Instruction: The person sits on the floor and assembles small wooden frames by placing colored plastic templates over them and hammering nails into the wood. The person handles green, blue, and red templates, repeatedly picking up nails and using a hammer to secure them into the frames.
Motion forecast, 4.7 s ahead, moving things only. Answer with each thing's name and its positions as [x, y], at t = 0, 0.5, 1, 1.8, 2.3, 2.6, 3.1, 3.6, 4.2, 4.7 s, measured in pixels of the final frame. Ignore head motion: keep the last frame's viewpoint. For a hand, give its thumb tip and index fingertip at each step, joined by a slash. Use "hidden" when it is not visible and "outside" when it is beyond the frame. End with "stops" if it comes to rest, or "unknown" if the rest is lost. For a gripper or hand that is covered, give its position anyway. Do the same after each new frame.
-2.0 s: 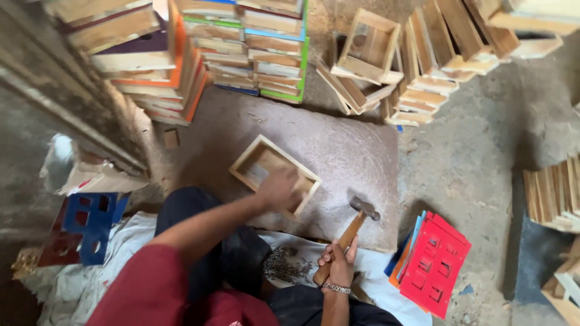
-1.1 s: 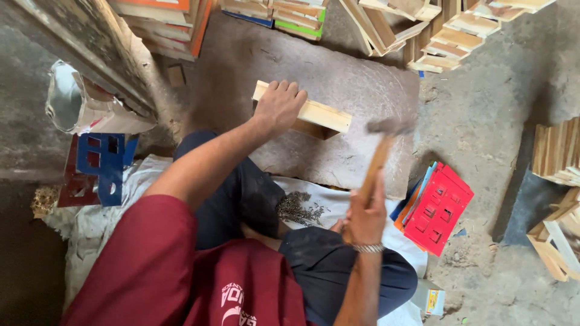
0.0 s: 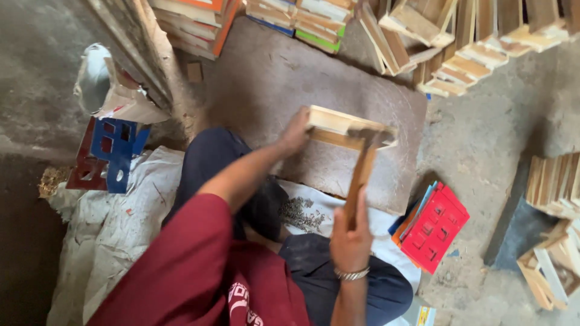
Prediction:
wooden box frame: [349, 129] [360, 135] [308, 140] [322, 145] [322, 145] [322, 145] [315, 140] [315, 141] [319, 137] [320, 135]
hammer with wooden handle: [362, 172] [335, 151] [379, 203] [373, 184] [397, 181] [387, 191] [379, 188] stops
red plastic template with cutouts: [434, 228] [434, 228] [434, 228] [453, 225] [442, 193] [346, 139] [323, 141] [320, 137] [322, 134] [321, 132]
left hand: [311, 126]/[312, 111] [315, 132]/[313, 118] [288, 124]/[279, 119] [434, 222]/[432, 220] [430, 224]/[432, 224] [348, 170]/[348, 166] [299, 129]/[289, 110] [293, 108]/[287, 99] [294, 100]/[291, 99] [289, 111]/[287, 114]
right hand: [338, 213]/[364, 192] [316, 182]/[334, 160] [357, 210]/[383, 203] [347, 205]/[355, 202] [358, 208]/[364, 207] [360, 203]/[379, 201] [343, 190]/[376, 180] [326, 176]/[352, 150] [336, 175]/[342, 157] [343, 156]/[347, 147]

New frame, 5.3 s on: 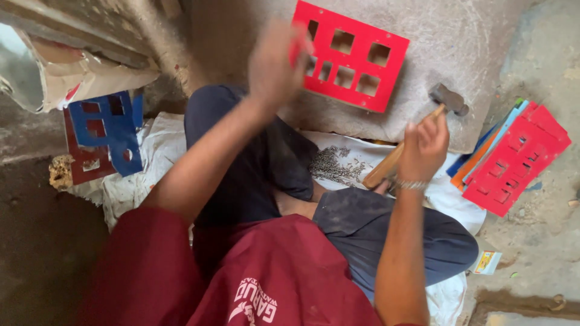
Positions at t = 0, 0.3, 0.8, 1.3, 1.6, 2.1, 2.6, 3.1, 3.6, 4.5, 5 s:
hammer with wooden handle: [420, 131] [414, 135] [419, 143] [427, 136] [432, 129] [435, 125] [430, 90] [407, 74] [415, 71] [415, 75] [489, 94]
small metal nail: hidden hidden hidden [368, 72] [395, 30] [397, 31] [396, 33] [389, 34] [393, 33] [388, 36] [388, 36]
left hand: [308, 60]/[305, 54] [329, 169]/[332, 166] [332, 171]/[330, 169] [365, 74]/[365, 71] [385, 32]/[392, 25] [385, 35]/[392, 31] [387, 37]/[395, 29] [382, 35]/outside [382, 36]/outside [374, 29]/outside [378, 24]/outside
right hand: [405, 126]/[438, 116] [382, 150]/[396, 147] [397, 155]/[395, 154] [402, 149]/[399, 146] [403, 146]/[402, 144] [420, 141]/[413, 138] [398, 132]/[434, 110] [387, 116]/[414, 88] [391, 118]/[418, 90] [392, 116]/[421, 88] [423, 113]/[463, 102]

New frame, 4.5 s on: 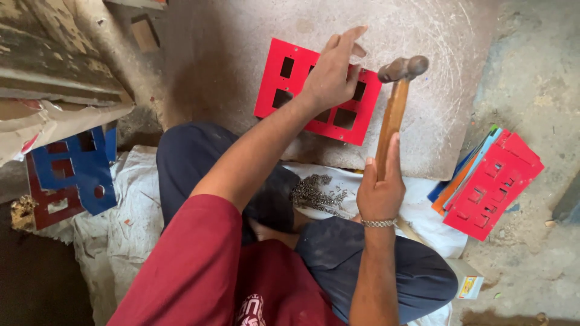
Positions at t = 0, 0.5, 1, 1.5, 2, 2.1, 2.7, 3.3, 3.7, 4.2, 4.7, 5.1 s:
hammer with wooden handle: [392, 119] [464, 148] [392, 117] [388, 176] [389, 184] [391, 184] [395, 183] [394, 172] [396, 170] [347, 131] [315, 88] [317, 89]
left hand: [351, 64]/[360, 23] [356, 57]/[358, 26] [352, 60]/[353, 28] [352, 147]/[361, 134] [304, 198]/[302, 195] [307, 204]/[303, 201] [316, 166]/[317, 158] [288, 42]/[295, 39] [293, 46]/[299, 47] [292, 47]/[298, 43] [291, 46]/[280, 9] [293, 45]/[279, 13]
right hand: [372, 155]/[399, 129] [401, 156]/[439, 150] [369, 158]/[398, 137] [371, 193]/[394, 177] [373, 199]/[396, 182] [373, 203]/[396, 186] [375, 201]/[400, 184] [374, 192]/[398, 174] [368, 194]/[402, 176] [327, 174]/[353, 147] [309, 138]/[323, 104] [311, 137]/[323, 102]

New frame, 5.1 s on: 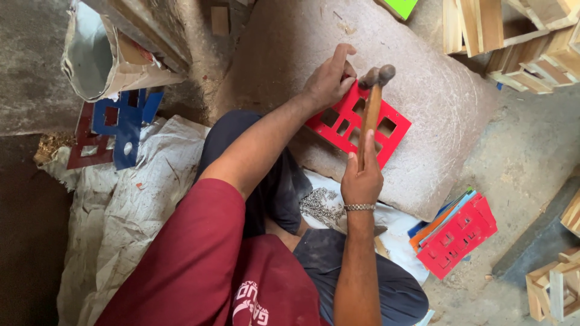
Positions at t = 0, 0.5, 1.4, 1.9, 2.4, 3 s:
wooden box frame: [356, 125] [356, 125] [356, 125] [356, 125] [359, 121] [375, 134]
hammer with wooden handle: [371, 118] [380, 115] [470, 115] [389, 122] [379, 203] [394, 223]
red plastic template with cutouts: [358, 122] [358, 122] [358, 122] [358, 122] [362, 117] [364, 154]
left hand: [352, 78]/[354, 51] [353, 77]/[353, 52] [346, 74]/[348, 47] [342, 77]/[346, 57] [346, 128]/[380, 86] [345, 155]/[370, 116]
right hand: [352, 153]/[373, 129] [357, 153]/[380, 128] [405, 159]/[441, 149] [358, 154]/[384, 136] [352, 224]/[378, 211] [363, 245]/[392, 237]

